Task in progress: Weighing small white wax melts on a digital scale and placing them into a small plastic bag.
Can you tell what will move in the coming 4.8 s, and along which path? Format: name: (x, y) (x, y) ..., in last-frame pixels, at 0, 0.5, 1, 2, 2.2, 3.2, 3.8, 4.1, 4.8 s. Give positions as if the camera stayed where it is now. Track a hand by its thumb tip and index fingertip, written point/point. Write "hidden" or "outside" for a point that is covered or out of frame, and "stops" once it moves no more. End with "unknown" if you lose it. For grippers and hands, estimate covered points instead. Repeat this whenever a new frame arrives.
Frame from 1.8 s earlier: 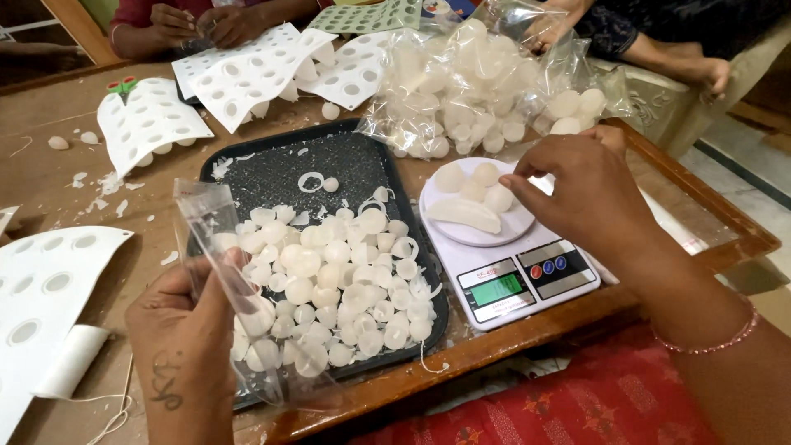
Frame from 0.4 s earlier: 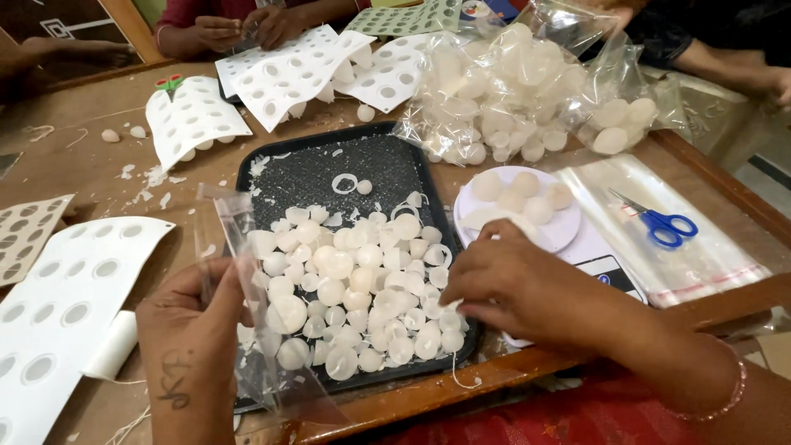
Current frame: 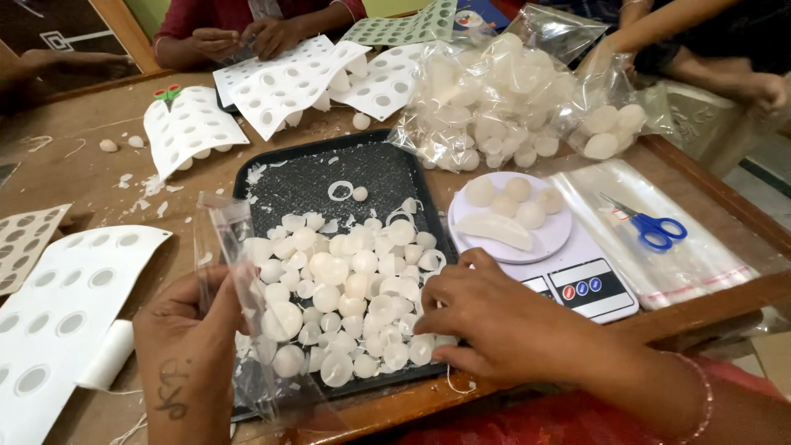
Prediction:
small clear plastic bag: (260, 315) (277, 298) (279, 298) (325, 311) (338, 318) (295, 334) (263, 348) (275, 329) (268, 325)
left hand: (244, 269)/(253, 281) (255, 271)/(257, 280) (274, 274)/(273, 280) (309, 269)/(306, 278) (310, 268)/(310, 280) (258, 291)/(257, 300) (249, 297)/(247, 307) (276, 282)/(273, 291) (276, 278)/(277, 289)
right hand: (438, 358)/(422, 338) (421, 351)/(418, 327) (411, 373)/(404, 350) (550, 244)/(552, 215) (546, 224)/(557, 210) (435, 314)/(432, 303) (383, 338)/(361, 316) (384, 369)/(370, 338) (394, 385)/(365, 362)

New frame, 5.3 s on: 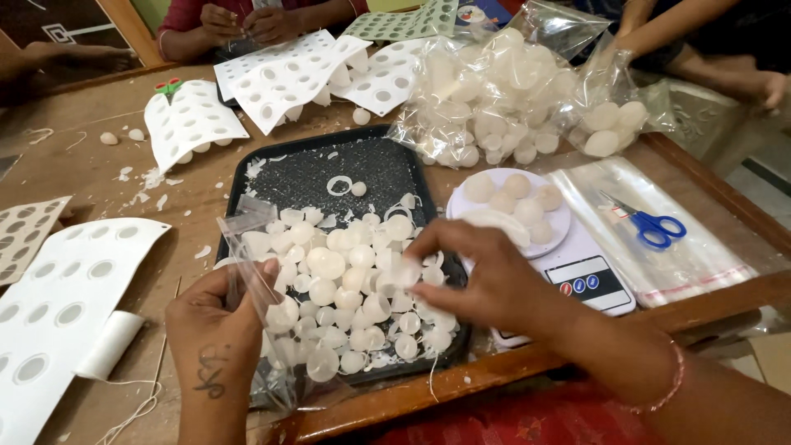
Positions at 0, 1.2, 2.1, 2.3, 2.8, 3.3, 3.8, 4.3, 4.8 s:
small clear plastic bag: (269, 311) (303, 307) (339, 327) (341, 333) (345, 334) (340, 333) (320, 327) (275, 313) (286, 326)
small white wax melt: (402, 272) (537, 180) stops
left hand: (274, 264)/(272, 277) (288, 268)/(284, 274) (327, 284)/(315, 296) (332, 289)/(321, 301) (339, 293)/(325, 300) (330, 293)/(315, 301) (311, 283)/(295, 296) (248, 269)/(241, 277) (257, 268)/(246, 275)
right hand: (417, 289)/(414, 263) (597, 134)/(580, 110) (581, 130)/(574, 111) (574, 130)/(569, 113) (560, 142)/(553, 124) (571, 133)/(566, 119) (563, 140)/(558, 126) (456, 244)/(455, 239) (422, 322)/(433, 302)

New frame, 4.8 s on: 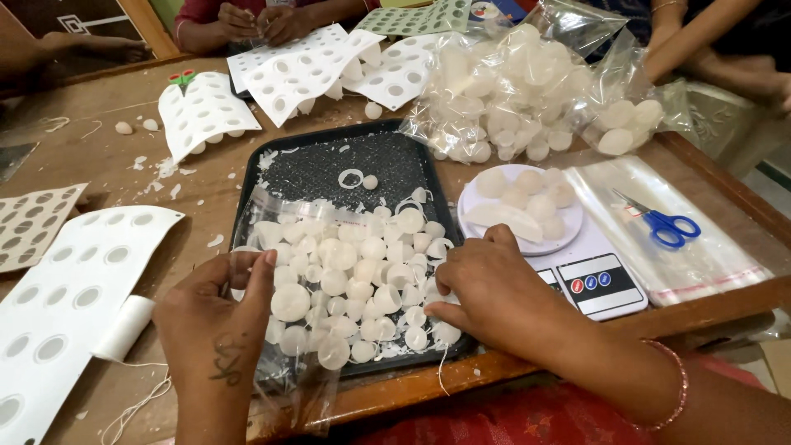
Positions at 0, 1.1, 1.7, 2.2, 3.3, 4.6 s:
small clear plastic bag: (297, 315) (301, 304) (301, 304) (310, 308) (405, 303) (411, 303)
left hand: (269, 257)/(258, 264) (279, 258)/(265, 261) (277, 259)/(264, 264) (286, 264)/(272, 266) (403, 288)/(361, 217) (404, 274)/(404, 262)
right hand: (432, 314)/(443, 295) (517, 157)/(511, 157) (554, 123)/(527, 136) (596, 101)/(567, 115) (451, 252)/(452, 216) (499, 230)/(472, 236)

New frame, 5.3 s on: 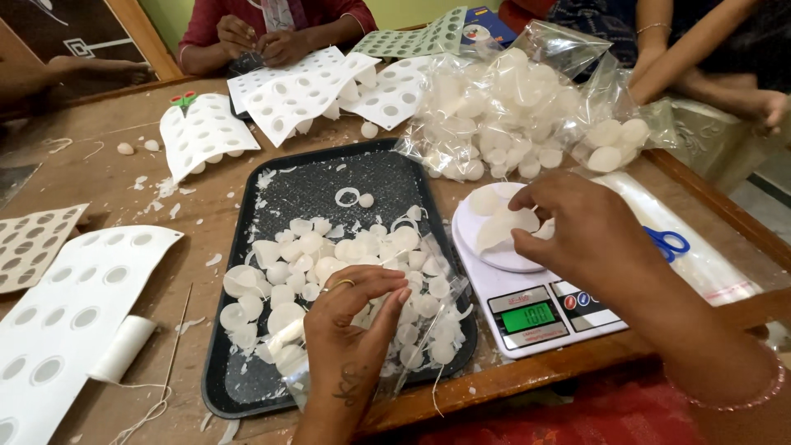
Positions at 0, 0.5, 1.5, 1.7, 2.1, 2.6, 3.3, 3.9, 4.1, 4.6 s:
small clear plastic bag: (405, 319) (404, 325) (403, 320) (401, 329) (388, 333) (388, 334) (386, 333) (353, 335) (377, 342) (343, 304)
long curved white wax melt: (502, 227) (471, 263) (401, 345) (402, 342) (391, 346) (394, 342) (386, 349) (358, 358) (389, 373) (314, 337)
large round white wax melt: (484, 201) (484, 201) (460, 206) (420, 283) hidden hidden hidden hidden (367, 309) hidden
left hand: (405, 292)/(406, 280) (407, 295)/(406, 283) (403, 293)/(403, 284) (402, 294)/(402, 284) (388, 292)/(388, 283) (393, 292)/(392, 281) (380, 290)/(378, 277) (308, 283)/(304, 265) (338, 293)/(338, 278) (294, 275)/(289, 265)
right hand: (516, 241)/(519, 213) (420, 307)/(424, 292) (466, 223)/(461, 197) (432, 293)/(420, 263) (460, 243)/(443, 230) (499, 229)/(486, 208) (426, 306)/(395, 282) (431, 292)/(422, 279) (444, 297)/(432, 289) (432, 296)/(426, 284)

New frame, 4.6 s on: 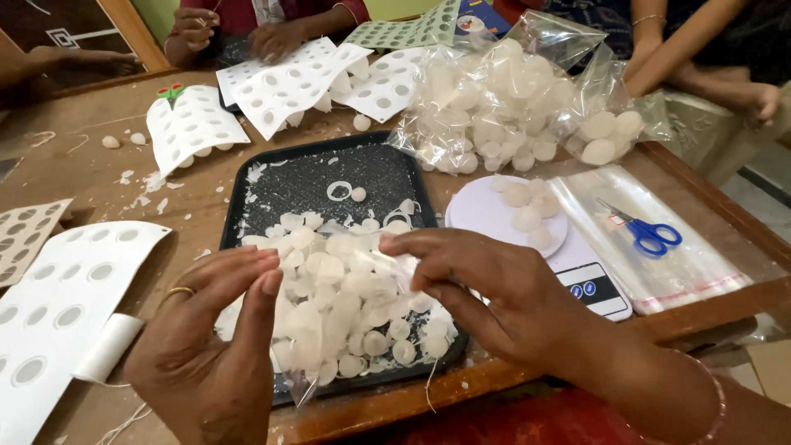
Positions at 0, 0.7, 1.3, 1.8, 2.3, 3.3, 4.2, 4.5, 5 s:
small clear plastic bag: (336, 303) (376, 298) (375, 304) (377, 305) (371, 306) (374, 302) (381, 308) (390, 309) (391, 314)
round white wax melt: (515, 195) (515, 195) (516, 203) (516, 209) (385, 273) hidden hidden hidden hidden
round white wax melt: (526, 219) (526, 219) (498, 233) (425, 184) (425, 184) (423, 247) hidden hidden hidden
round cream wax melt: (545, 205) (545, 205) (545, 205) (545, 205) (545, 205) hidden (518, 195) (530, 200) (441, 272)
left hand: (285, 273)/(280, 262) (357, 275)/(353, 260) (365, 278)/(364, 263) (365, 278)/(364, 264) (370, 280)/(371, 263) (368, 276)/(369, 260) (379, 285)/(382, 266) (381, 287)/(381, 263) (373, 282)/(373, 265)
right hand: (427, 295)/(422, 281) (557, 210)/(564, 193) (532, 221)/(532, 194) (514, 233)/(513, 206) (417, 279)/(405, 259) (432, 238)/(425, 227) (521, 202)/(529, 178) (522, 216)/(536, 192) (454, 276)/(433, 257)

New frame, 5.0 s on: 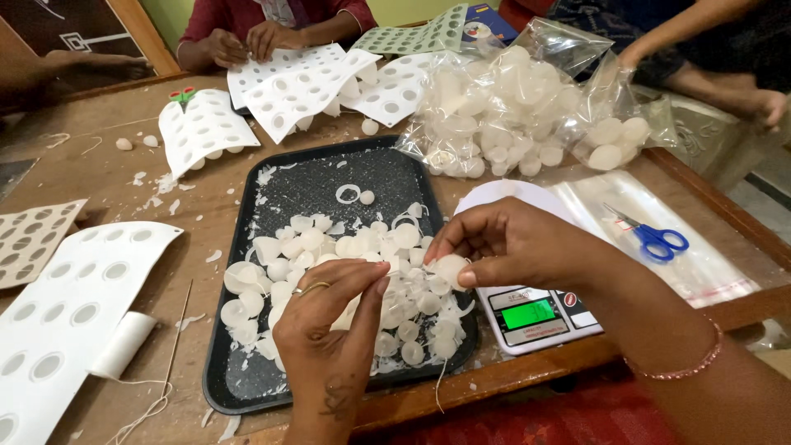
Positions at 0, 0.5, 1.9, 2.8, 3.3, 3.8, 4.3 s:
small clear plastic bag: (402, 311) (419, 312) (399, 308) (392, 315) (390, 307) (383, 295) (390, 290)
round cream wax melt: (452, 271) (466, 290) (455, 259) (437, 274) (426, 263) hidden hidden
left hand: (384, 280)/(385, 263) (412, 296)/(416, 252) (380, 258)/(379, 234) (388, 263)/(379, 245) (390, 275)/(385, 267) (378, 274)/(376, 264) (381, 276)/(376, 266)
right hand: (463, 275)/(443, 256) (474, 299)/(445, 288) (473, 267)/(444, 254) (448, 285)/(426, 266) (436, 271)/(418, 250) (489, 223)/(479, 208) (471, 218)/(481, 202)

